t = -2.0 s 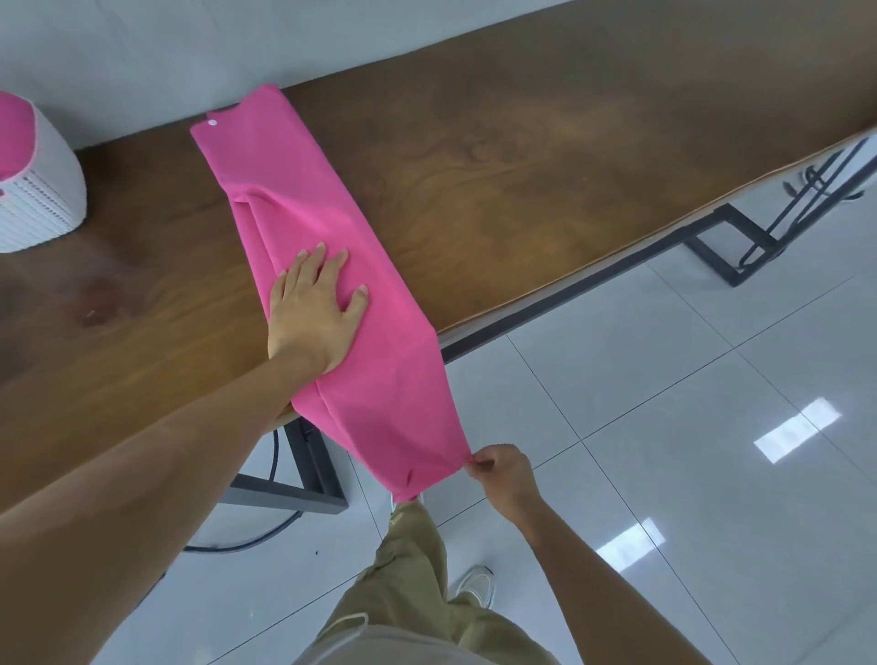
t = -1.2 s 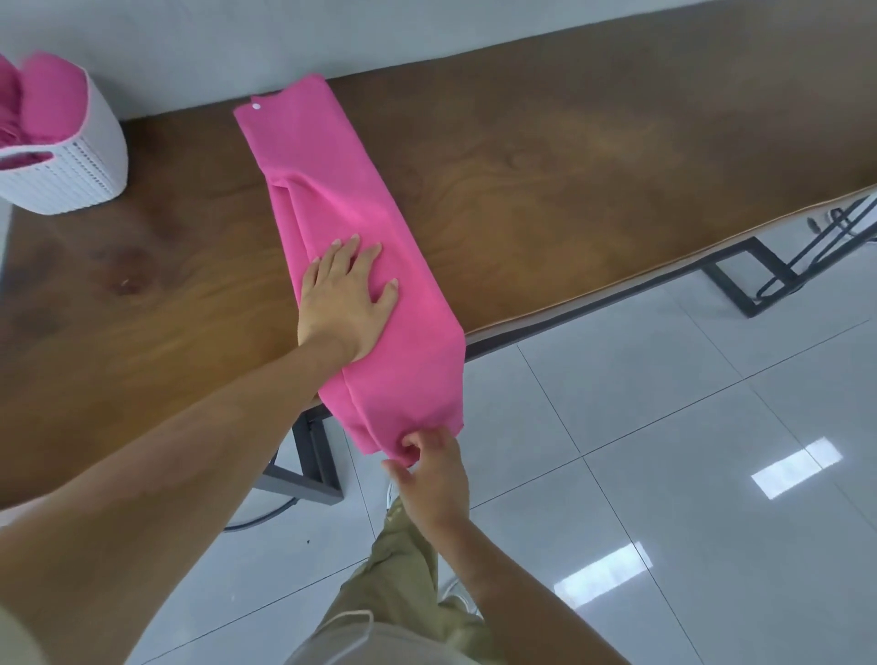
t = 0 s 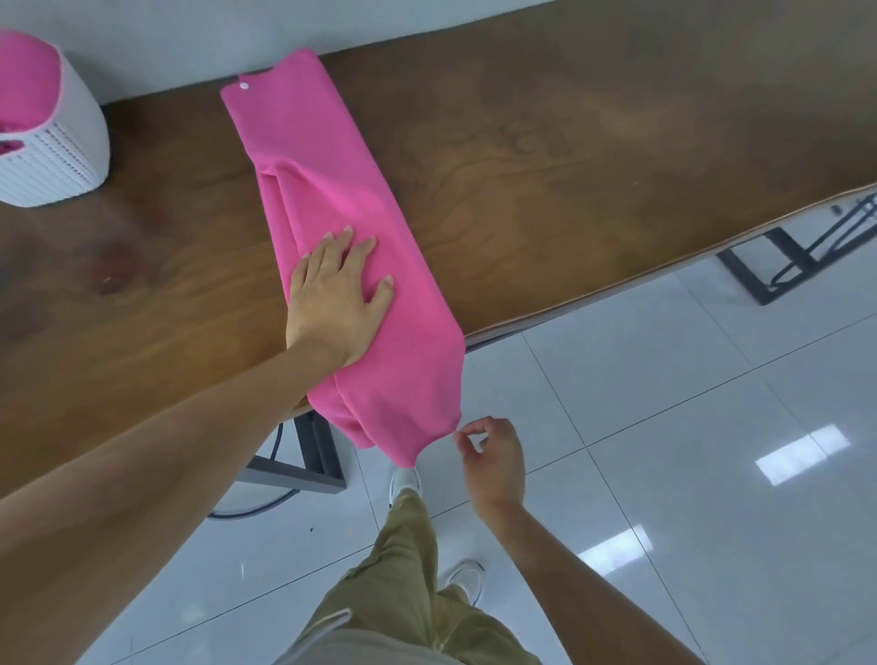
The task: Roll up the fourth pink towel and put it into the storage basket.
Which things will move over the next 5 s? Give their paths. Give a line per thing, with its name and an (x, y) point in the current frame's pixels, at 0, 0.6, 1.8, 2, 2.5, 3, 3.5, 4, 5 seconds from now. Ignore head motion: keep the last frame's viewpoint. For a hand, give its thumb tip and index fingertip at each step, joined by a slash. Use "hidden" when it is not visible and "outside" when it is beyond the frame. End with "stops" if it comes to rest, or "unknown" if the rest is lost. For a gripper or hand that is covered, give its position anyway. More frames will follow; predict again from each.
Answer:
pink towel with white tag: (349, 258) (354, 265) (357, 241) (340, 213) (326, 194) (326, 190) (306, 174) (332, 236) (448, 388)
left hand: (386, 276)/(366, 238) (389, 291)/(371, 246) (244, 93)/(242, 113) (243, 89)/(240, 94) (274, 86)/(269, 81) (244, 78)/(251, 87) (224, 11)/(196, 50) (259, 155)/(260, 163) (426, 409)/(416, 425)
right hand: (457, 432)/(462, 436) (462, 306)/(458, 300) (336, 127)/(332, 120) (318, 85)/(314, 78) (327, 67)/(300, 71) (308, 51)/(307, 49) (309, 30)/(316, 24) (364, 156)/(373, 154) (525, 377)/(524, 377)

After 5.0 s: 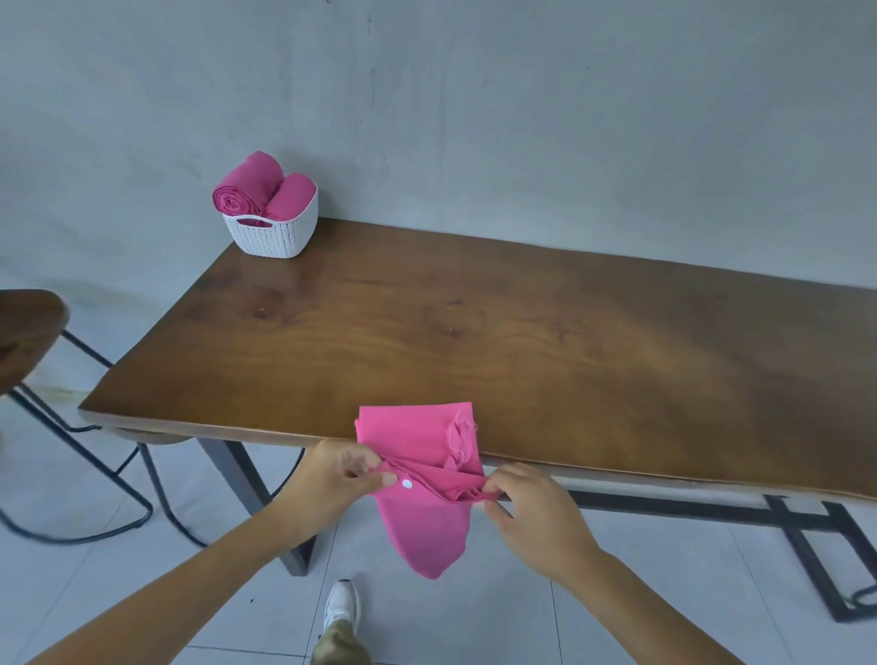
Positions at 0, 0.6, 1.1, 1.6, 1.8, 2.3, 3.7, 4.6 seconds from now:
pink towel with white tag: (422, 473) (427, 498) (415, 503) (412, 440) (420, 424) (423, 426) (453, 347) (449, 357)
left hand: (399, 477)/(387, 486) (401, 387)/(389, 392) (417, 411)/(398, 416) (404, 380)/(386, 374) (400, 360)/(385, 350) (404, 342)/(394, 345) (467, 279)/(454, 257) (467, 264)/(462, 246)
right hand: (482, 498)/(483, 499) (504, 403)/(515, 415) (513, 415)/(523, 431) (485, 390)/(490, 398) (474, 369)/(477, 360) (465, 357)/(466, 354) (474, 258)/(477, 259) (482, 375)/(492, 386)

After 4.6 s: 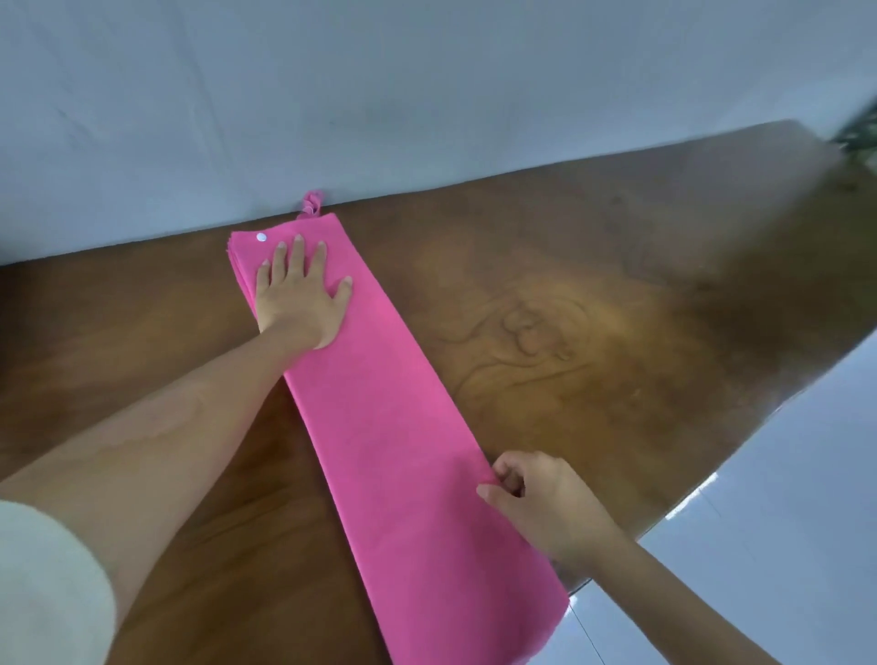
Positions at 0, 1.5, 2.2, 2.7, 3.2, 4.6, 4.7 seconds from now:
pink towel with white tag: (404, 459) (506, 405) (520, 370) (524, 369) (514, 376) (558, 367) (556, 369)
left hand: (345, 275)/(316, 240) (327, 322)/(276, 298) (441, 335)/(401, 306) (510, 350)/(486, 316) (605, 389)/(606, 350) (619, 389)/(601, 385) (627, 391)/(603, 386)
right hand: (478, 482)/(503, 498) (593, 357)/(609, 370) (603, 308)/(625, 308) (608, 349)/(596, 334) (687, 386)/(670, 336) (742, 359)/(720, 351) (737, 369)/(716, 361)

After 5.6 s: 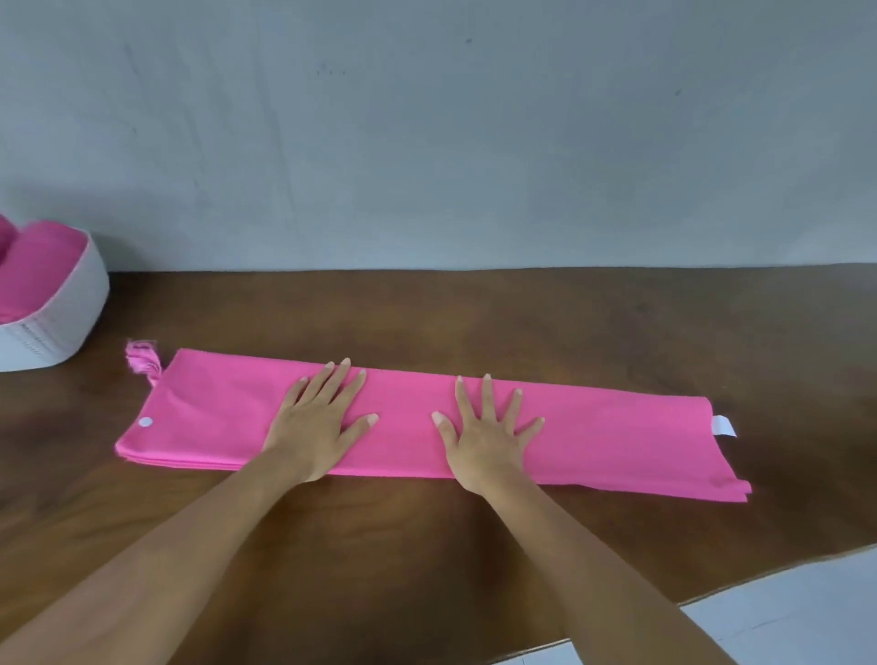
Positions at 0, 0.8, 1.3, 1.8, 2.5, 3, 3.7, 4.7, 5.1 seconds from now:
pink towel with white tag: (418, 425) (438, 424) (423, 426) (422, 430) (406, 426) (408, 411) (408, 411) (437, 440) (440, 445)
left hand: (372, 412)/(361, 365) (258, 394)/(244, 354) (433, 403)/(426, 365) (477, 410)/(455, 370) (477, 445)/(433, 419) (519, 536)/(456, 507) (632, 545)/(592, 522) (722, 452)/(712, 452) (733, 452)/(727, 458)
right hand: (438, 410)/(464, 376) (431, 412)/(460, 377) (453, 412)/(471, 379) (616, 429)/(620, 388) (676, 446)/(671, 397) (677, 445)/(668, 399) (678, 445)/(667, 401) (722, 393)/(707, 414) (721, 436)/(702, 425)

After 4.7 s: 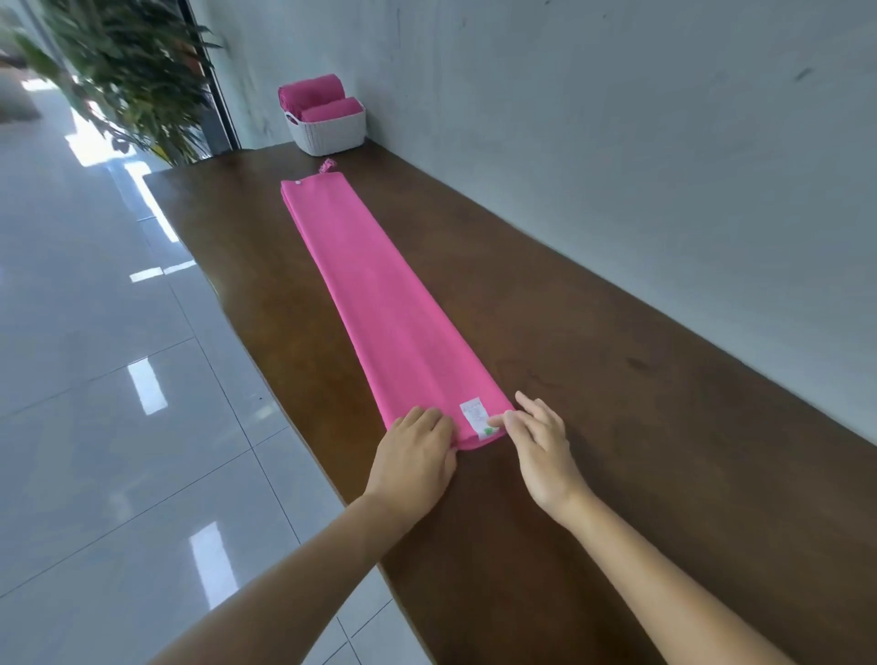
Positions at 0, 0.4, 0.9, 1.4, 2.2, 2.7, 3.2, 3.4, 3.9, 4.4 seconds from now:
left hand: (450, 445)/(449, 441) (447, 445)/(441, 446) (417, 454)/(408, 459) (413, 467)/(399, 464) (403, 450)/(402, 458) (408, 461)/(402, 459) (399, 432)/(379, 444) (398, 429)/(370, 439) (395, 441)/(380, 435) (391, 421)/(367, 427)
right hand: (510, 410)/(488, 421) (478, 452)/(478, 429) (451, 473)/(454, 438) (454, 454)/(460, 445) (453, 454)/(454, 439) (456, 458)/(454, 447) (449, 425)/(457, 429) (447, 415)/(467, 423) (447, 414)/(464, 417) (449, 418)/(458, 408)

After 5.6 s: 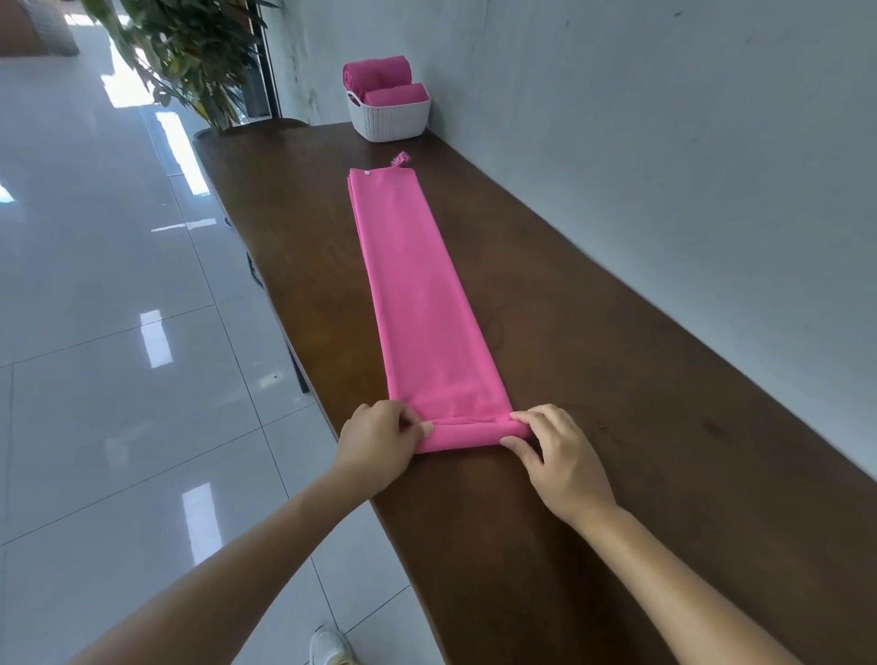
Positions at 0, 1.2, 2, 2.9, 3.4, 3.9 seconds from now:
pink towel with white tag: (422, 315) (397, 296) (391, 281) (402, 272) (396, 273) (388, 277)
left hand: (429, 419)/(423, 432) (410, 387)/(388, 388) (396, 364)/(378, 370) (401, 364)/(389, 343) (379, 342)/(372, 338) (366, 339)/(353, 327)
right hand: (506, 434)/(515, 418) (479, 397)/(494, 389) (466, 342)/(480, 357) (456, 325)/(481, 339) (442, 355)/(460, 338) (436, 336)/(456, 353)

